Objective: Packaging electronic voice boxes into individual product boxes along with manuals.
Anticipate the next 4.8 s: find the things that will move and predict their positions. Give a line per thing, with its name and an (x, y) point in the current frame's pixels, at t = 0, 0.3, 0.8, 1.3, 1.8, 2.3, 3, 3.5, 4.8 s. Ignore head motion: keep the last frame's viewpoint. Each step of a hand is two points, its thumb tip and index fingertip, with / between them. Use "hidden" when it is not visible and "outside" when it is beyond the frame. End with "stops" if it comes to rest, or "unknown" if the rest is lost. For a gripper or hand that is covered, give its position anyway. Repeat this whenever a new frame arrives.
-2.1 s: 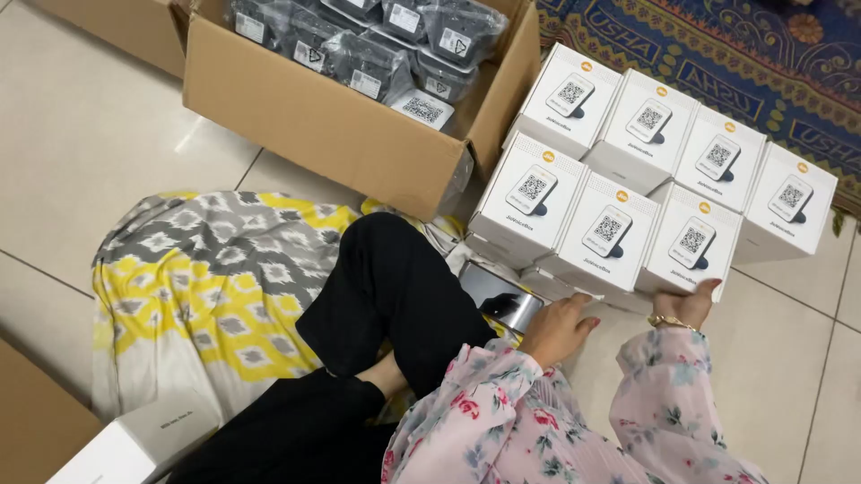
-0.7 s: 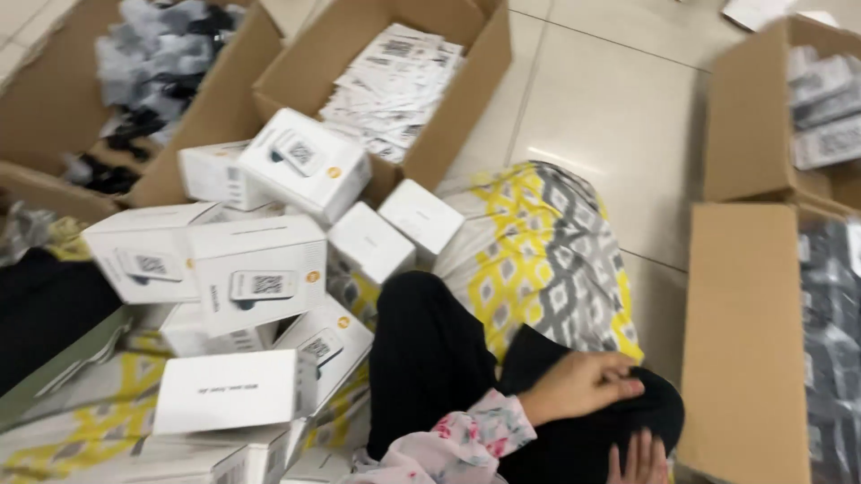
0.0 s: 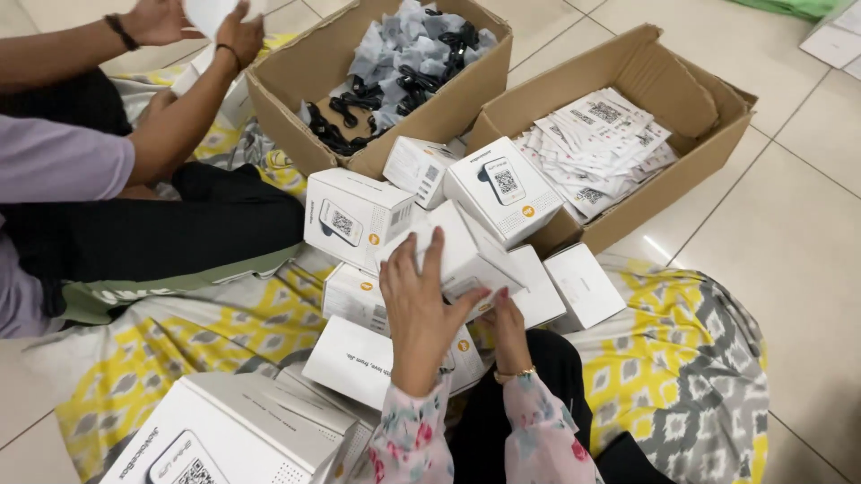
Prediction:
white product box: (457, 258) (656, 328) (687, 374) (658, 385) (698, 402) (697, 393) (711, 380) (726, 390) (726, 390)
plastic-wrapped voice box: hidden hidden outside outside outside outside outside outside (688, 481)
left hand: (491, 291)/(435, 229) (629, 369)/(568, 261) (627, 384)/(618, 386) (643, 392)/(624, 381) (664, 397)/(666, 414) (790, 399)/(773, 373) (750, 449)/(797, 439) outside (729, 457)/(728, 409)
right hand: (505, 295)/(486, 299) (745, 385)/(709, 338) (670, 410)/(664, 404) (662, 433)/(640, 415) (629, 435)/(638, 435) (595, 404)/(634, 400) outside outside outside/(694, 471)

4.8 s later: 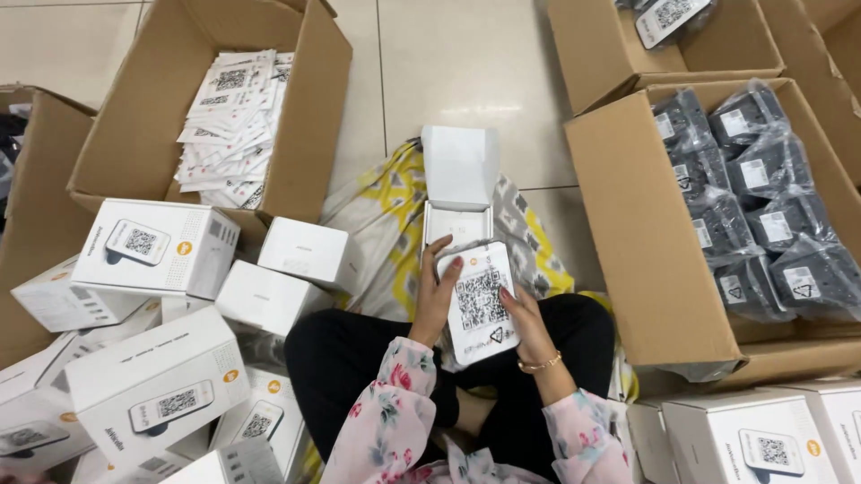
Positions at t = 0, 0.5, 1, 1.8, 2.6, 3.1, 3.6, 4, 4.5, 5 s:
white product box: (457, 218) (464, 223) (468, 230) (469, 222) (469, 222) (468, 242) (458, 239) (462, 235) (469, 241) (472, 254)
plastic-wrapped voice box: (478, 302) (464, 242) (466, 249) (465, 241) (465, 241) (463, 265) hidden hidden hidden hidden
QR code manual leaflet: (237, 188) (237, 188) (237, 188) (267, 158) (211, 191) (354, 138) (459, 259) (460, 249) (464, 251) (463, 291)
left hand: (469, 269)/(448, 238) (455, 237)/(436, 224) (453, 248)/(432, 228) (304, 166)/(271, 117) (261, 188)/(263, 186) (333, 181)/(318, 185) (460, 298)/(467, 311) (436, 202)/(428, 207) (444, 254)/(431, 234) (447, 276)/(439, 265)
right hand: (498, 297)/(490, 285) (468, 254)/(511, 236) (467, 271)/(475, 241) (299, 167)/(289, 145) (325, 230)/(327, 201) (470, 256)/(474, 240) (465, 275)/(478, 246) (454, 284)/(472, 243) (455, 284)/(475, 244) (492, 272)/(510, 266)

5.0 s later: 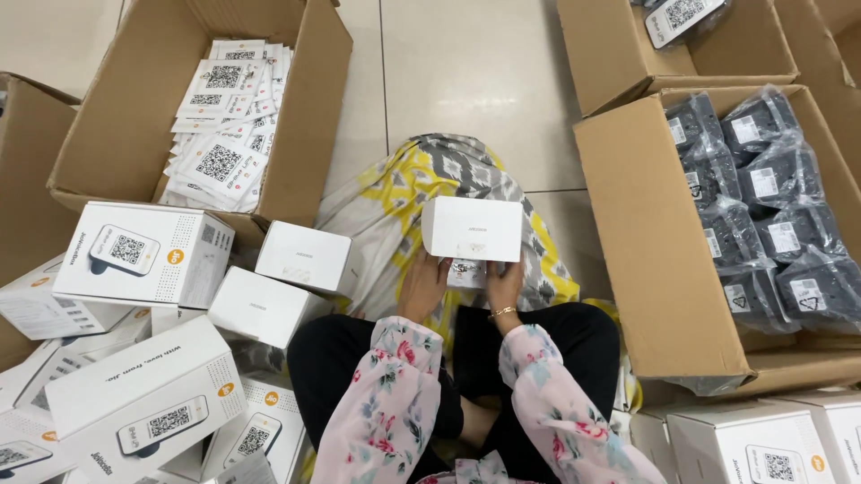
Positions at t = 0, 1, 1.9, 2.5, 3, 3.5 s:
white product box: (472, 237) (466, 242) (458, 261) (456, 264) (469, 240) (462, 240)
left hand: (447, 258)/(439, 247) (464, 299)/(464, 272) (451, 270)/(420, 248) (455, 307)/(426, 293) (467, 276)/(439, 262) (449, 248)/(417, 228)
right hand: (492, 255)/(510, 250) (504, 217)/(516, 198) (474, 285)/(476, 279) (480, 290)/(483, 290) (501, 265)/(506, 261) (472, 252)/(501, 226)

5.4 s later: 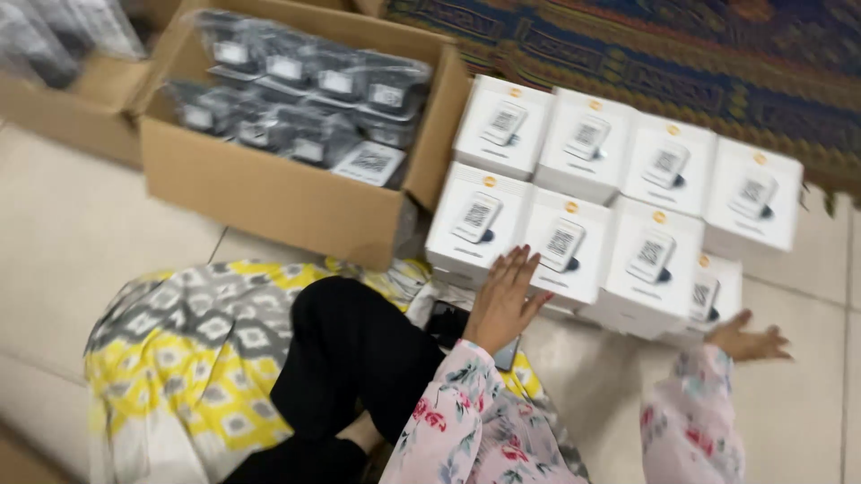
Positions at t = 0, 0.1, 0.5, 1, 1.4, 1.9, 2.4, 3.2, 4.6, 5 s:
white product box: outside outside outside outside outside (203, 396) (234, 381) (212, 377) (226, 369) (201, 374)
left hand: (547, 293)/(531, 251) (495, 299)/(480, 271) outside outside outside (188, 431)/(197, 425) (227, 438)/(249, 417) (97, 410)/(95, 407) (241, 382)/(204, 361) (232, 376)/(200, 361)
right hand: (744, 307)/(780, 333) (713, 296)/(748, 305) outside outside outside (226, 374)/(229, 379) (277, 330)/(270, 339) (280, 412)/(278, 382) (274, 413)/(273, 382) (249, 416)/(254, 403)

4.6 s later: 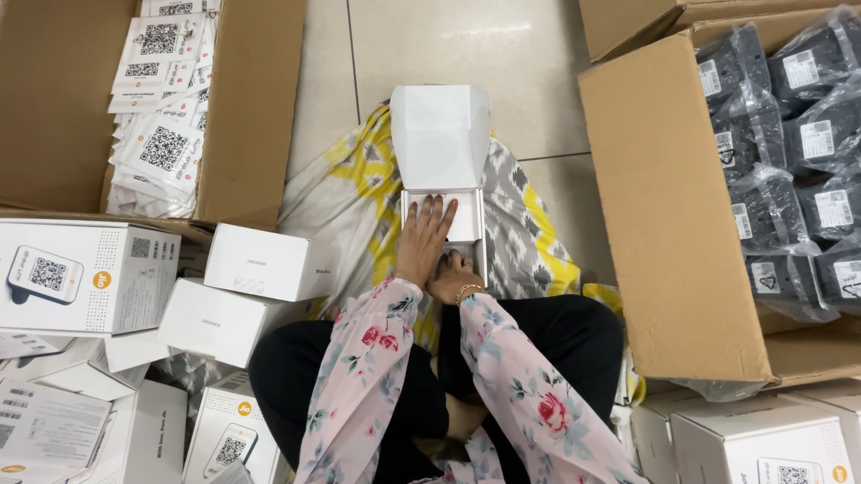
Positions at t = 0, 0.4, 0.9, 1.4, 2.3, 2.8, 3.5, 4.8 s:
plastic-wrapped voice box: hidden (752, 273) (752, 273) (743, 273) (698, 259) (436, 306) (449, 354) (446, 225)
left hand: (441, 237)/(451, 198) (450, 231)/(452, 196) (705, 316)/(737, 264) (664, 270)/(650, 254) (627, 285)/(601, 194) (400, 310)/(401, 300) (439, 333)/(439, 305) (439, 204)/(413, 180)
right hand: (428, 280)/(443, 258) (436, 274)/(443, 269) (797, 254)/outside (761, 246)/(788, 192) (741, 275)/(740, 267) (467, 290)/(448, 276) (481, 305)/(476, 291) (451, 212)/(477, 184)

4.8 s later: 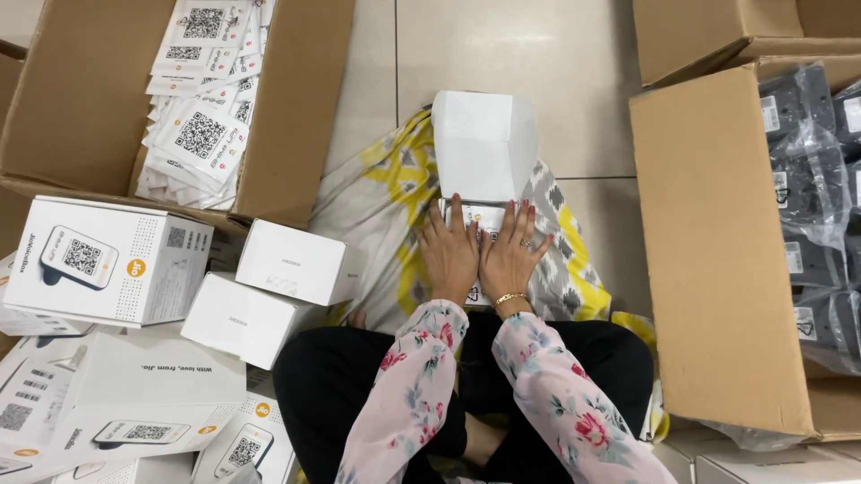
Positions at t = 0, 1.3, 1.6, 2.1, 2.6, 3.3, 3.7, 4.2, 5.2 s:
white product box: (479, 222) (490, 227) (483, 215) (483, 215) (483, 215) (467, 214) (466, 210) (480, 230) (487, 241)
QR code manual leaflet: (199, 136) (199, 136) (199, 136) (202, 114) (178, 120) (463, 234) (464, 234) (459, 276) (481, 284)
left hand: (473, 224)/(449, 195) (481, 292)/(473, 240) (308, 160)/(309, 150) (244, 123)/(244, 124) (205, 108)/(209, 118) (452, 284)/(466, 268) (449, 164)/(434, 146) (448, 259)/(437, 228) (441, 279)/(434, 253)
right hand: (484, 233)/(515, 207) (473, 280)/(500, 220) (380, 213)/(385, 161) (259, 182)/(251, 138) (281, 225)/(286, 172) (476, 249)/(491, 217) (446, 260)/(480, 219) (469, 258)/(479, 234) (519, 263)/(515, 254)

